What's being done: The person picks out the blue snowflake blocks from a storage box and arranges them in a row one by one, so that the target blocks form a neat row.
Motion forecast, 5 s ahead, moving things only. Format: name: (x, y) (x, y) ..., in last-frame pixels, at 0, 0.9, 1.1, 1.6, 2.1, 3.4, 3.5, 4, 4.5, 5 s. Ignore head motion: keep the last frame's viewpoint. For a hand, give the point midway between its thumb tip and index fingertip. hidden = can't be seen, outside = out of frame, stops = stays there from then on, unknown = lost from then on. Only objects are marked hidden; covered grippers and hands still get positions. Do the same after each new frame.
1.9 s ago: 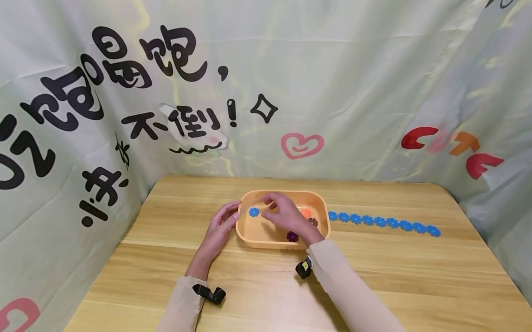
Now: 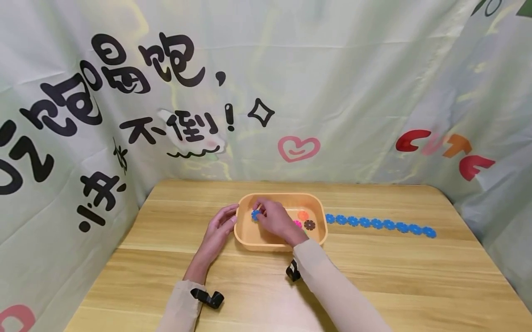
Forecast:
blue snowflake block: (256, 216) (265, 209) (272, 208) (284, 211) (304, 209) (379, 198) (385, 198) (413, 205) (434, 218) (447, 230)
right hand: (259, 215) (268, 208) (274, 209) (287, 212) (307, 210) (384, 198) (391, 198) (418, 205) (438, 218) (451, 231)

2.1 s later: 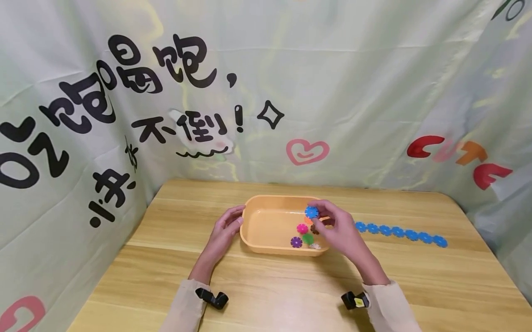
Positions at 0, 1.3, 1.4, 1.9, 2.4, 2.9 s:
blue snowflake block: (312, 212) (388, 203) (395, 204) (424, 212) (446, 226) (459, 239)
right hand: (314, 214) (394, 203) (401, 204) (429, 212) (450, 226) (463, 240)

